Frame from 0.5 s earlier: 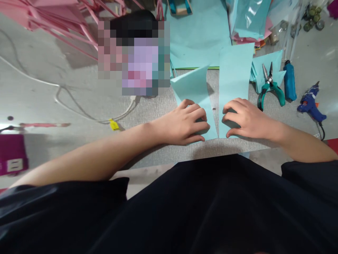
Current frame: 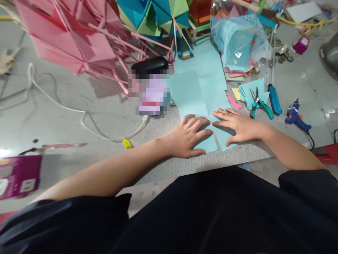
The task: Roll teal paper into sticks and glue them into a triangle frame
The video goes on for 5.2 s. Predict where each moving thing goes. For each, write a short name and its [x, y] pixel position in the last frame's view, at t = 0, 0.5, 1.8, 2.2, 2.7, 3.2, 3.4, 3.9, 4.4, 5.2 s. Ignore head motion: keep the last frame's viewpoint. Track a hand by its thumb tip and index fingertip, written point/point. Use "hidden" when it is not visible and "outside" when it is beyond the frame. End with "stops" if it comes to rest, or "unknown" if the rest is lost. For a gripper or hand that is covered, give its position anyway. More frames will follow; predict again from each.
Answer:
light teal paper sheet: [194, 111] [196, 112] [198, 113] [197, 114] [197, 116] [202, 120] [202, 116] [204, 116] [206, 116] [208, 120]
light teal paper half-sheet: [218, 104] [216, 95] [220, 97] [211, 94] [211, 89] [211, 86] [212, 84] [219, 84] [220, 86] [219, 82]
right hand: [224, 145]/[209, 124] [220, 130]/[222, 120] [202, 88]/[206, 72] [216, 119]/[213, 112] [223, 116]/[219, 115] [218, 124]/[214, 121] [221, 117]/[216, 117] [223, 105]/[216, 89] [221, 94]/[222, 89] [223, 94]/[222, 87]

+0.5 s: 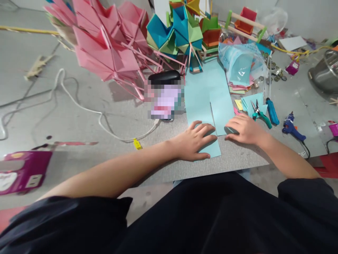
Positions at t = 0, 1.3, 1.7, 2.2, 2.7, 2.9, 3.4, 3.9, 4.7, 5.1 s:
light teal paper sheet: [202, 119] [204, 120] [203, 121] [202, 122] [206, 126] [207, 123] [208, 123] [210, 123] [212, 127] [210, 125]
light teal paper half-sheet: [222, 104] [224, 107] [217, 104] [218, 100] [217, 97] [219, 95] [224, 96] [225, 97] [223, 94] [222, 88]
right hand: [223, 136]/[225, 128] [208, 98]/[211, 85] [219, 126]/[217, 120] [227, 124]/[222, 123] [221, 130]/[218, 128] [224, 124]/[219, 124] [226, 114]/[220, 100] [225, 104]/[226, 100] [226, 104]/[225, 99] [223, 95]/[222, 89]

